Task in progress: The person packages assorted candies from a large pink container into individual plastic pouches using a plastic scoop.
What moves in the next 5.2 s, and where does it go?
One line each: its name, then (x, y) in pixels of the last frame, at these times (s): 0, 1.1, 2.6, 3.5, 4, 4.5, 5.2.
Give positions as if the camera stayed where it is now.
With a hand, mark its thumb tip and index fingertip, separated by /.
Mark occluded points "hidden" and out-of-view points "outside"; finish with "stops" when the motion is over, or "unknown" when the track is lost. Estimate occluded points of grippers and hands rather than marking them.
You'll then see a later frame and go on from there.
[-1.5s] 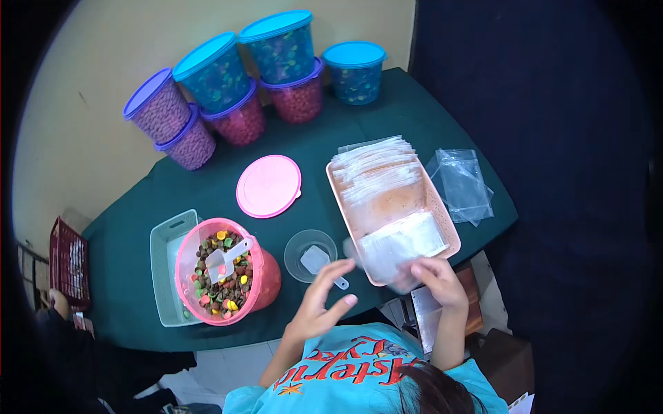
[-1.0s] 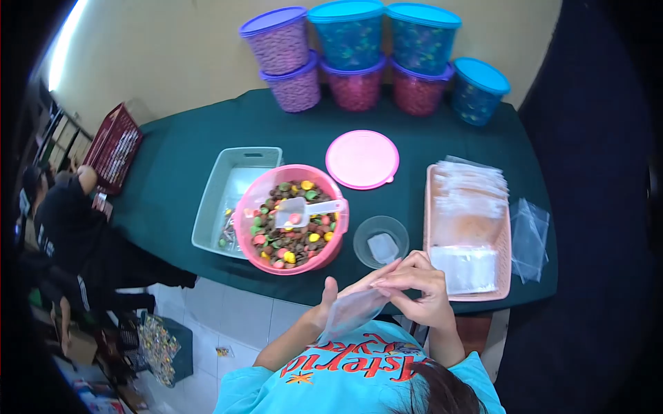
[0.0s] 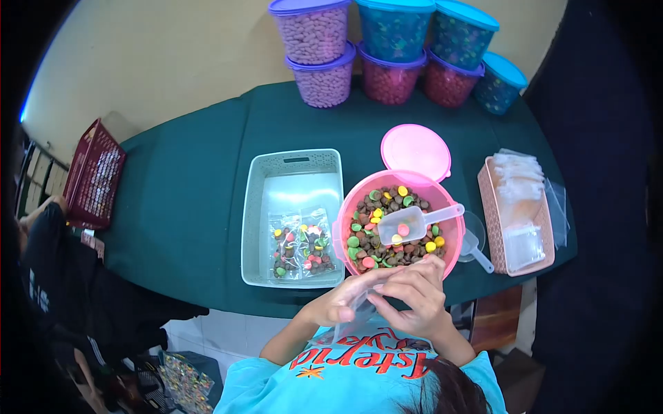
clear plastic zip pouch: (357, 316) (409, 310) (409, 307) (355, 302) (346, 291) (343, 294) (348, 304)
translucent plastic scoop: (411, 223) (411, 223) (411, 223) (411, 223) (426, 204) (414, 192) (391, 191)
left hand: (346, 314)/(399, 268) (355, 379)/(388, 300) (295, 299)/(309, 259) (361, 333)/(360, 269) (349, 323)/(346, 259) (348, 325)/(347, 260) (360, 336)/(347, 274)
right hand: (374, 297)/(385, 294) (460, 268)/(461, 262) (448, 311)/(444, 308) (423, 268)/(416, 231) (432, 224)/(430, 192) (426, 207)/(413, 188) (407, 205)/(392, 183)

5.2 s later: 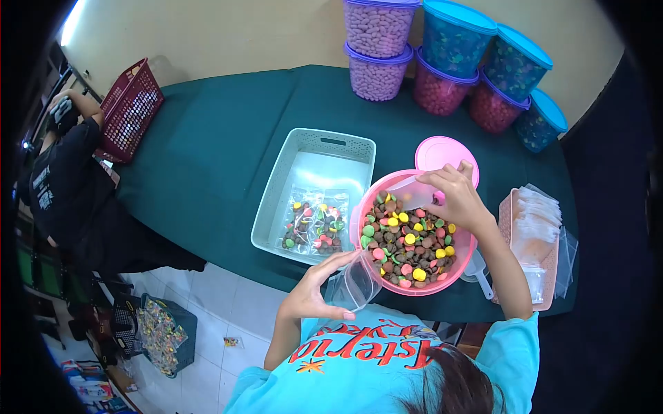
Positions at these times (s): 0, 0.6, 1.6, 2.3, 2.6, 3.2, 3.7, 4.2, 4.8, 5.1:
clear plastic zip pouch: (351, 286) (355, 284) (346, 266) (346, 276) (349, 270) (368, 268) (350, 262) (316, 254) (335, 253) (342, 252)
translucent plastic scoop: (417, 191) (398, 224) (399, 238) (396, 236) (407, 227) (394, 247) (457, 232) (442, 251) (404, 241) (414, 235)
left hand: (353, 321)/(358, 256) (354, 318)/(359, 255) (341, 297)/(352, 238) (350, 308)/(347, 245) (363, 297)/(351, 242) (381, 291)/(378, 234) (360, 287)/(348, 224) (320, 271)/(300, 218) (343, 274)/(326, 217) (351, 276)/(340, 216)
right hand: (430, 207)/(421, 183) (416, 243)/(404, 208) (400, 262)/(409, 224) (408, 257)/(401, 219) (422, 247)/(414, 206) (421, 264)/(408, 237) (462, 235)/(458, 224) (452, 272)/(446, 237) (409, 264)/(413, 226) (422, 259)/(425, 219)

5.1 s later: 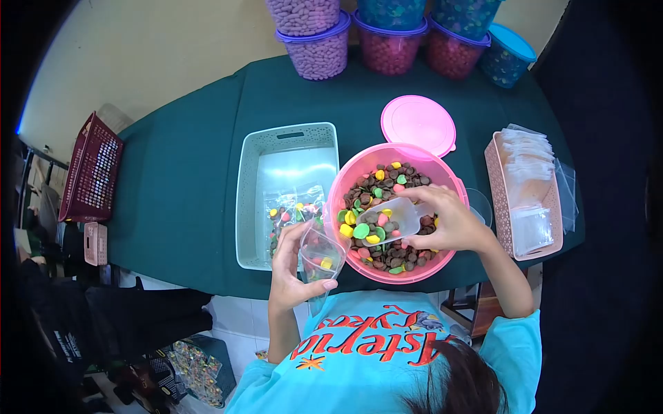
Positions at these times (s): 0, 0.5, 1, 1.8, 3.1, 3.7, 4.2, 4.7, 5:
clear plastic zip pouch: (320, 261) (349, 267) (346, 272) (351, 266) (364, 250) (379, 251) (403, 267) stops
translucent plastic scoop: (394, 219) (399, 236) (417, 216) (405, 235) (412, 210) stops
left hand: (335, 284)/(308, 221) (375, 291)/(357, 229) (367, 298)/(337, 240) (368, 293)/(348, 229) (328, 262)/(335, 233) (360, 257)/(362, 222) (406, 252)/(408, 230) (383, 238)/(392, 230) (376, 233)/(383, 231)
right hand: (411, 244)/(403, 197) (433, 251)/(406, 200) (448, 238)/(423, 184) (431, 251)/(411, 208) (398, 254)/(387, 245) (406, 256)/(399, 251) (432, 229)/(427, 230) (425, 227)/(424, 233) (426, 227)/(427, 231)

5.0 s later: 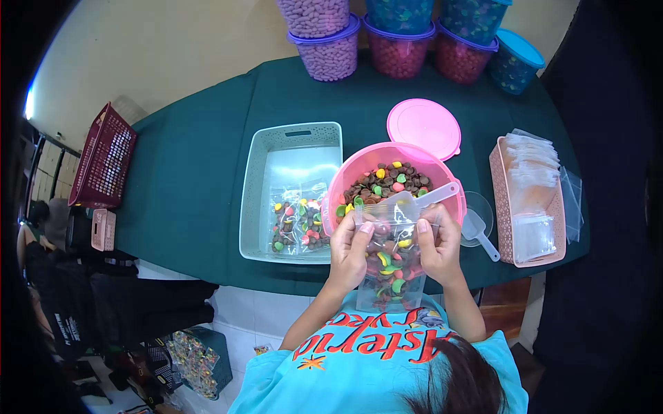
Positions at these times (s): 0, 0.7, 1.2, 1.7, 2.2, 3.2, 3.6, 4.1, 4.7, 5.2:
clear plastic zip pouch: (392, 257) (393, 264) (393, 268) (394, 267) (396, 275) (418, 270) (409, 269) (264, 250) (281, 230) (287, 218)
left hand: (368, 225)/(376, 224) (373, 235)/(380, 235) (388, 239)/(388, 236) (394, 241)/(397, 240) (395, 248)/(399, 246) (383, 243)/(386, 250) (399, 280)/(389, 249) (242, 248)/(245, 240) (267, 213)/(269, 205) (271, 208)/(264, 199)
right hand: (418, 222)/(419, 227) (413, 236)/(414, 237) (405, 242)/(406, 238) (404, 244)/(406, 241) (415, 248)/(420, 246) (452, 241)/(446, 237) (438, 257)/(434, 258) (383, 256)/(381, 246) (291, 239)/(305, 217) (291, 237)/(300, 221)

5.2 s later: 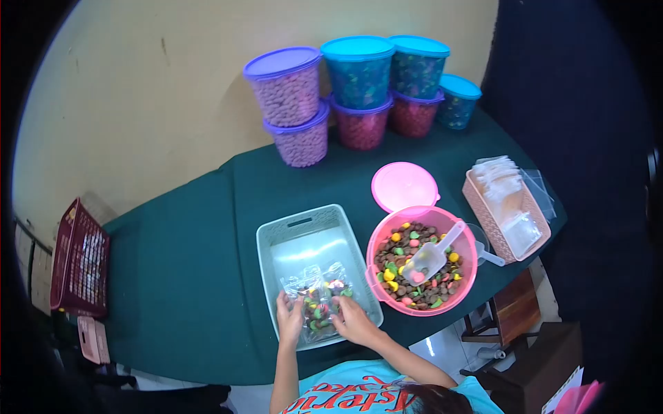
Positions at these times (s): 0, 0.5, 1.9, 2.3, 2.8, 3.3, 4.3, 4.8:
clear plastic zip pouch: (317, 302) (331, 305) stops
clear plastic zip pouch: hidden hidden (526, 229) (527, 230) (514, 229) (445, 255) (419, 288) (439, 318)
left hand: (299, 298)/(286, 291) (381, 351)/(381, 352) (525, 238)/(525, 223) (527, 238)/(524, 235) (538, 249)/(532, 255) (488, 289)/(481, 289) (452, 293)/(430, 269) (479, 319)/(436, 283)
right hand: (332, 317)/(335, 301) (426, 331)/(422, 327) (524, 240)/(525, 219) (530, 235)/(532, 221) (524, 267)/(528, 245) (477, 278)/(482, 267) (454, 305)/(451, 301) (465, 298)/(468, 289)

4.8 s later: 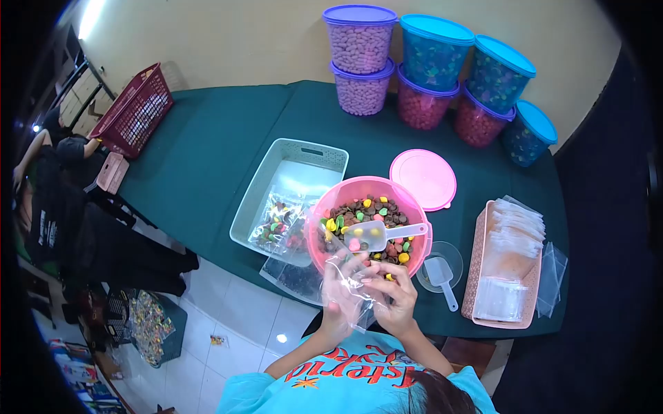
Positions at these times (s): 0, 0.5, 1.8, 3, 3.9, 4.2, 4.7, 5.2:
translucent plastic scoop: (375, 235) (375, 235) (375, 235) (377, 200) (344, 232) (356, 243) (375, 220) (378, 222)
clear plastic zip pouch: (321, 282) (319, 306) (309, 264) (301, 256) (300, 260) (298, 272) (298, 244) (334, 235)
left hand: (328, 302)/(343, 250) (379, 359)/(368, 287) (331, 310)/(352, 256) (303, 287)/(302, 230) (303, 289)/(308, 234) (304, 298)/(299, 244) (306, 281)/(280, 211) (341, 264)/(336, 210)
right hand: (364, 290)/(365, 281) (382, 306)/(373, 301) (335, 272)/(357, 258) (398, 209)/(389, 188) (357, 230)/(344, 221) (362, 237)/(355, 233) (384, 244)/(380, 203) (386, 249)/(393, 204)

